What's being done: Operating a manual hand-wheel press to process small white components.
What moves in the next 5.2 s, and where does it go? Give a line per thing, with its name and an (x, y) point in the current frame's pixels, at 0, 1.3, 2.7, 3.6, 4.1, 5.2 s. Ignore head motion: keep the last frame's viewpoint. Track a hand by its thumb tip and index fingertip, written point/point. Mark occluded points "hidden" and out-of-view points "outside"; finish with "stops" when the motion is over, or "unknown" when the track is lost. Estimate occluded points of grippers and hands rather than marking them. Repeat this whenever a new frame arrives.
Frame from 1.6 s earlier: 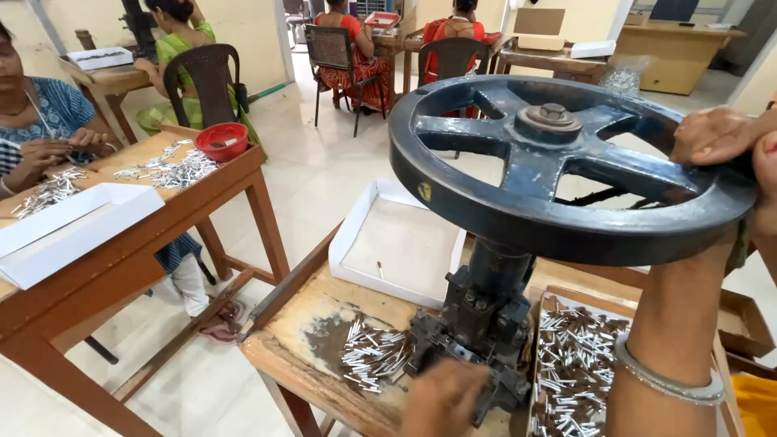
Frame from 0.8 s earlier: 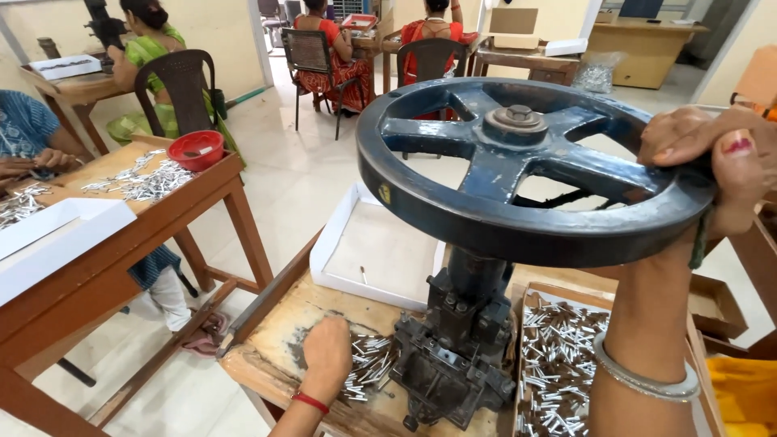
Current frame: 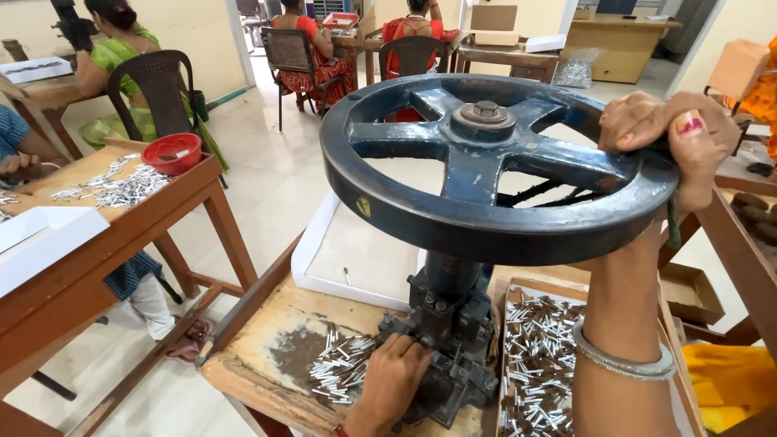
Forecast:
left hand: (432, 356)/(423, 355) outside/(500, 428) (419, 360)/(423, 360) (466, 417)/(472, 402) (322, 331)/(322, 335) (423, 359)/(422, 360)
right hand: (681, 124)/(637, 143) (681, 129)/(642, 156) (678, 128)/(643, 143) (668, 142)/(635, 149) (689, 126)/(651, 151) (491, 178)/(515, 226)

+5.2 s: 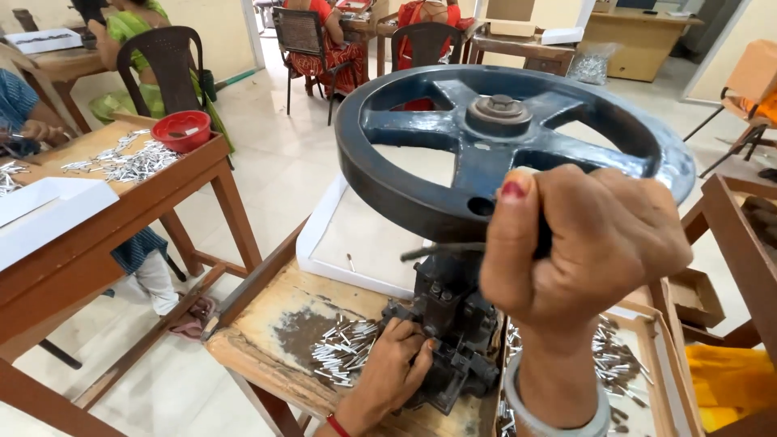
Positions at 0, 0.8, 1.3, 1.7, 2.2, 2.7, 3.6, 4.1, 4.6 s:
left hand: (429, 348)/(429, 350) (332, 331)/(327, 334) (402, 352)/(407, 337) (426, 349)/(424, 346) (431, 354)/(427, 350) (466, 402)/(478, 391) (427, 350)/(416, 349) (425, 354)/(428, 354) (482, 408)/(486, 395)
right hand: (515, 168)/(534, 217) (666, 141)/(657, 152) (701, 105)/(653, 137) (700, 114)/(658, 137) (539, 186)/(546, 217) (690, 108)/(648, 123) (692, 118)/(646, 143) (547, 196)/(554, 234) (691, 102)/(665, 121)

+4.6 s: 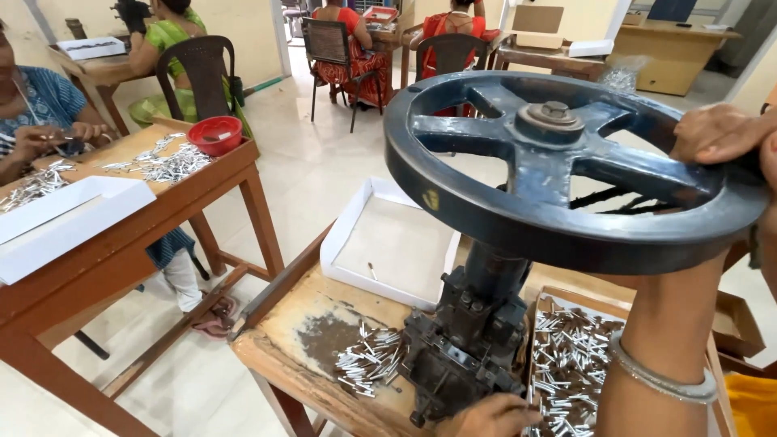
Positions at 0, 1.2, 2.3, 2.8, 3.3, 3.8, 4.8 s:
dark blue spoked hand wheel: (550, 138) (541, 134) (540, 137) (548, 137) (540, 135) (528, 134) (544, 139)
left hand: (507, 422)/(513, 409) (446, 362)/(445, 352) (466, 380)/(470, 374) (357, 323)/(359, 327) (394, 341)/(401, 330) (452, 357)/(443, 356) (488, 402)/(499, 393)
right hand: (749, 121)/(718, 139) (763, 122)/(715, 143) outside/(725, 163) (681, 168)/(702, 153) (773, 129)/(708, 154) (761, 120)/(700, 155) (720, 152)/(694, 153)

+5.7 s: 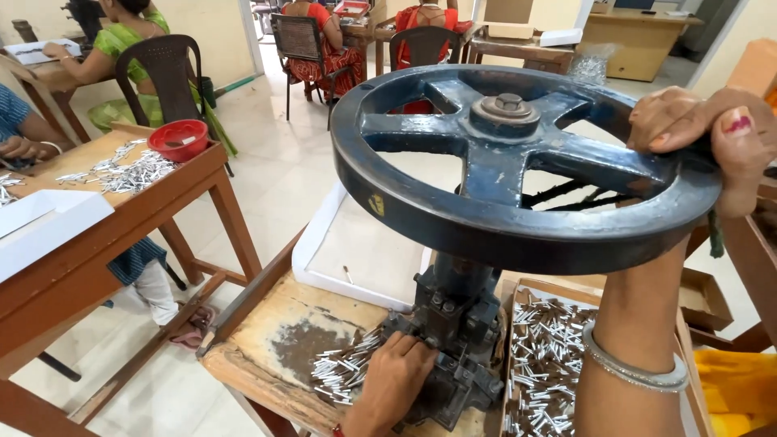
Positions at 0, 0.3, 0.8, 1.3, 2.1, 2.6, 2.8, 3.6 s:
dark blue spoked hand wheel: (505, 131) (507, 135) (504, 135) (523, 133) (507, 132) (511, 134) (506, 140) (531, 129)
left hand: (432, 359)/(428, 355) (429, 356)/(429, 361) (441, 365)/(444, 354) (383, 344)/(390, 340) (432, 363)/(427, 357) (425, 354)/(430, 356) (429, 360)/(434, 362) (325, 355)/(321, 354)
right hand: (731, 112)/(674, 148) (724, 124)/(674, 155) (662, 199)/(627, 199) (646, 175)/(658, 171) (728, 118)/(671, 147) (711, 172)/(658, 192) (573, 213)/(565, 227) (649, 142)/(657, 141)

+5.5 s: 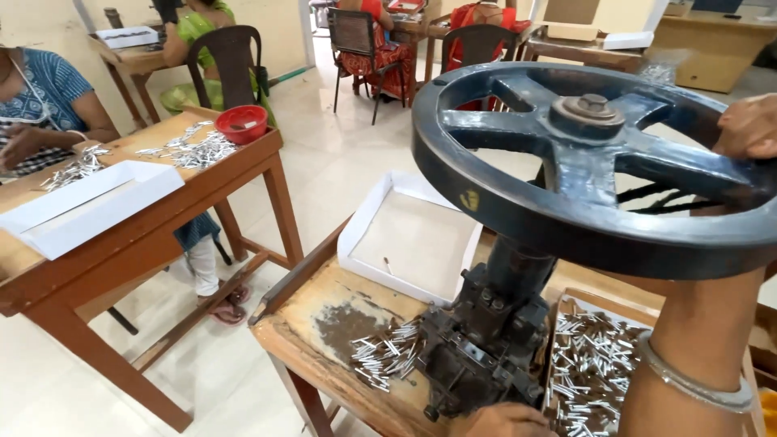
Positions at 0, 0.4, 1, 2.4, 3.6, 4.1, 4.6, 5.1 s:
dark blue spoked hand wheel: hidden (587, 133) (566, 126) hidden (575, 139) (577, 135) (572, 127) (563, 127)
left hand: (520, 428)/(526, 421) (357, 337)/(354, 337) (468, 351)/(462, 348) (361, 339)/(370, 329) (469, 363)/(466, 361) (489, 412)/(500, 403) (349, 340)/(349, 340) (434, 359)/(439, 346)

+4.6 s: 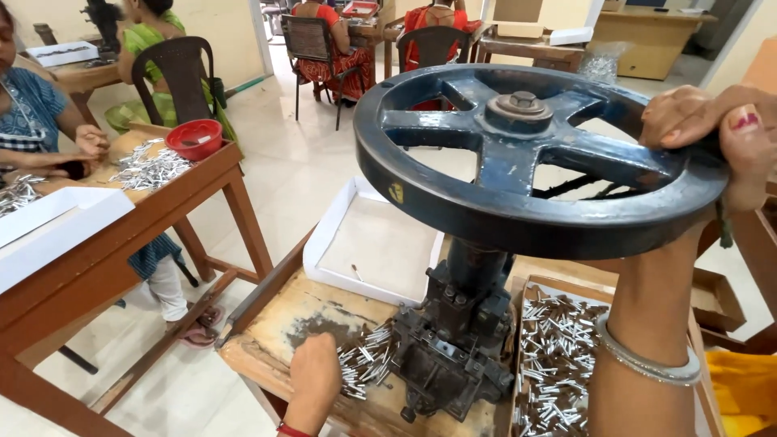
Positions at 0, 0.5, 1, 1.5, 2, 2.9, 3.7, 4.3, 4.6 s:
small white pin with brown tab: (356, 271) (356, 271) (356, 271) (356, 271) (370, 276) (414, 321) (445, 348) hidden hidden
left hand: (327, 352)/(327, 352) (412, 362)/(416, 348) (435, 354)/(439, 355) (448, 370)/(450, 353) (382, 281)/(379, 275) (403, 329)/(408, 316) (437, 354)/(441, 355) (500, 419)/(502, 411) (340, 352)/(340, 357)
right hand: (735, 121)/(684, 138) (725, 113)/(677, 143) (739, 121)/(687, 147) (695, 183)/(654, 188) (741, 131)/(686, 151) (727, 127)/(680, 151) (712, 164)/(664, 171) (716, 135)/(676, 152) (684, 135)/(676, 155)

